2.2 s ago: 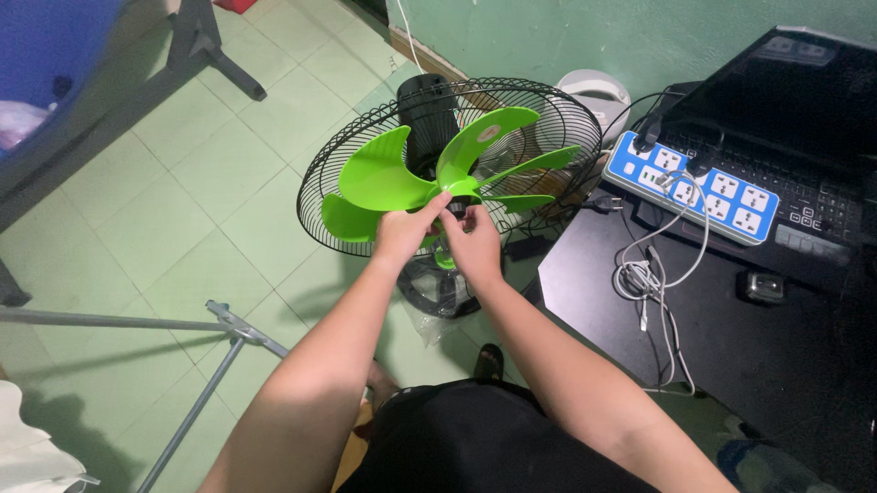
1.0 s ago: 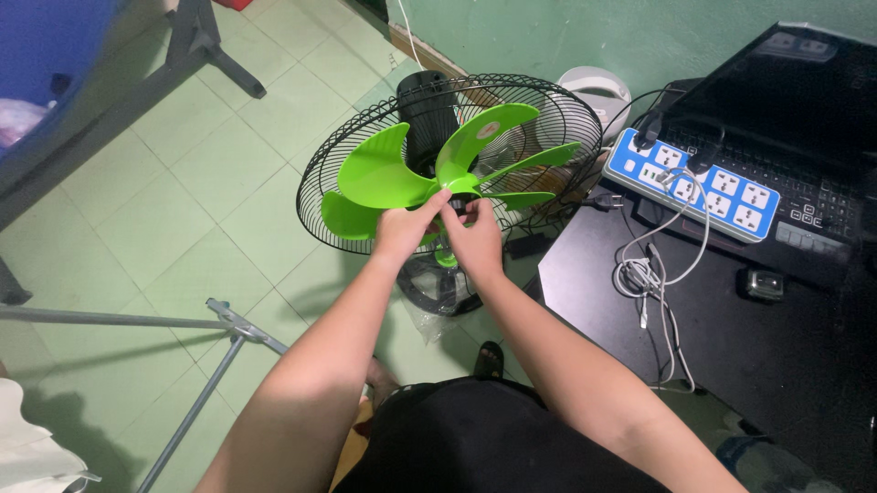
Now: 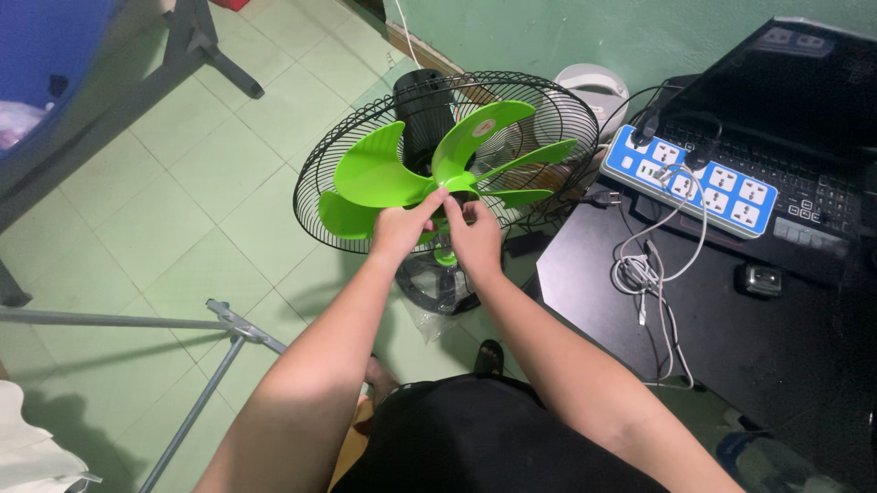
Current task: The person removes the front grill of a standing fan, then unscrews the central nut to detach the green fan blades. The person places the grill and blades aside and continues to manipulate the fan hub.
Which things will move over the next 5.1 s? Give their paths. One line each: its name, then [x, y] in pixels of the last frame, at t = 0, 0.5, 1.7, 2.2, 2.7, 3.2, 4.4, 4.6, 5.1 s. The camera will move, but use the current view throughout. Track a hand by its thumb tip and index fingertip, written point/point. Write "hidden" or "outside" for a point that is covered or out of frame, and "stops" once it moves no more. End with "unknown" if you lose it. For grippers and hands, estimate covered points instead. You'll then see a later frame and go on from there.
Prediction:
right hand: [448, 201]/[457, 216] [435, 213]/[456, 211] [439, 207]/[456, 207] [432, 213]/[463, 206] stops

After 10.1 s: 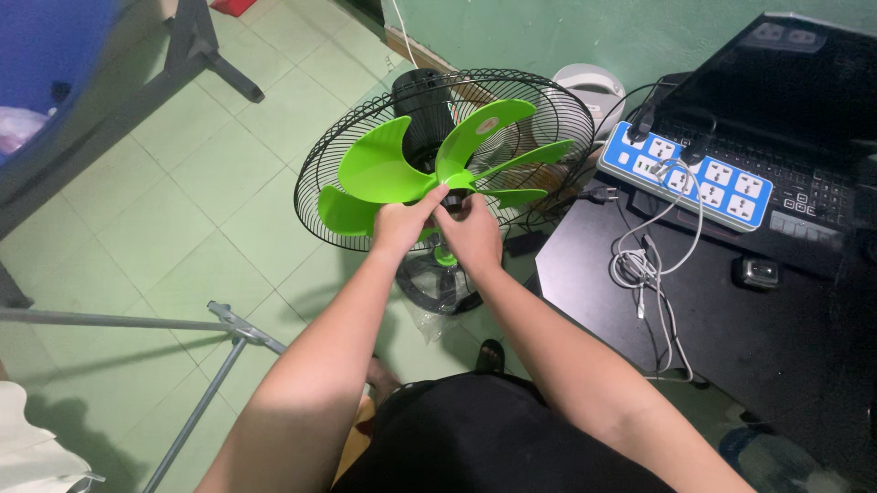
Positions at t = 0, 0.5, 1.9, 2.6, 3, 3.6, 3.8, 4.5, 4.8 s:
green fan blades: [447, 177] [446, 178] [437, 193] [446, 191] stops
left hand: [443, 190]/[433, 199] [442, 191]/[433, 202] [386, 140]/[358, 103] [383, 134]/[368, 114] [374, 138]/[367, 115] [369, 146]/[368, 114] [364, 146]/[367, 113] [385, 138]/[367, 113] [385, 137]/[367, 114]

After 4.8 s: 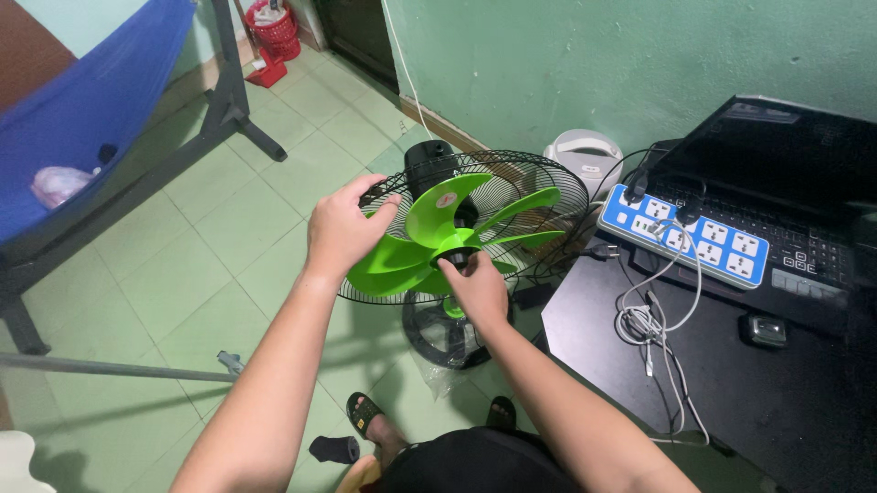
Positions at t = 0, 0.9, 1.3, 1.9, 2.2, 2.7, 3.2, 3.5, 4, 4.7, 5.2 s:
left hand: [396, 198]/[381, 179] [434, 227]/[412, 180] [423, 203]/[409, 197] [442, 205]/[437, 184] [449, 203]/[433, 190] [453, 211]/[437, 203] stops

